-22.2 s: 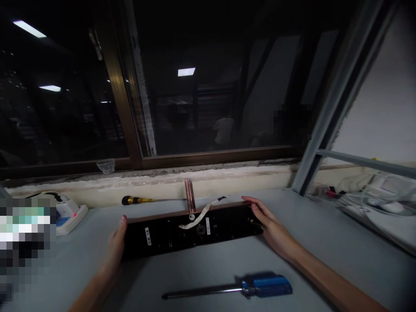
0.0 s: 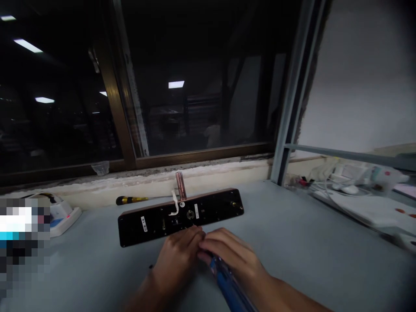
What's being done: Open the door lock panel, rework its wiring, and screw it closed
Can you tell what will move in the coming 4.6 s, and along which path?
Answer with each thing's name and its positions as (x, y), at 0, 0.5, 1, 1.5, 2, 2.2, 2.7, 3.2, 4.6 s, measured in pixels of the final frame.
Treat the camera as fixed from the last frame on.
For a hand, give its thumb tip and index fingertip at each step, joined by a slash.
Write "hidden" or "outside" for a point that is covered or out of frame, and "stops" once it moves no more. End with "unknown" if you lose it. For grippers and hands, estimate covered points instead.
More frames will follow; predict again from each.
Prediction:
blue-handled screwdriver: (214, 264) (217, 255) (218, 271) (222, 270) (238, 260) (236, 268) (238, 271) (252, 273) (247, 254)
left hand: (201, 244)/(208, 242) (197, 238)/(203, 237) (190, 235)/(201, 228) (194, 235)/(200, 236) (176, 239)/(189, 224) (177, 244)/(189, 237) (179, 241)/(188, 238) (182, 240)/(189, 237) (159, 263)/(160, 278)
right hand: (213, 258)/(196, 244) (215, 251)/(203, 241) (218, 259)/(201, 248) (206, 253)/(200, 249) (217, 241)/(217, 248) (220, 249)/(215, 255) (220, 247)/(218, 257) (219, 257)/(221, 261) (218, 235)/(218, 238)

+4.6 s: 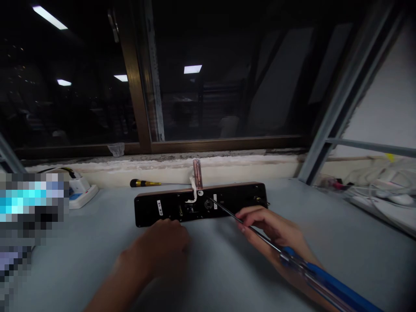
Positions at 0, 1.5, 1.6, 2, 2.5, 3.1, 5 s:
blue-handled screwdriver: (282, 252) (243, 191) (245, 186) (254, 186) (251, 180) (263, 180) (287, 179)
right hand: (244, 227)/(244, 230) (229, 211)/(234, 195) (238, 201)/(233, 186) (245, 209)/(245, 182) (253, 185)/(254, 177) (266, 173)/(274, 172) (301, 163)/(300, 162)

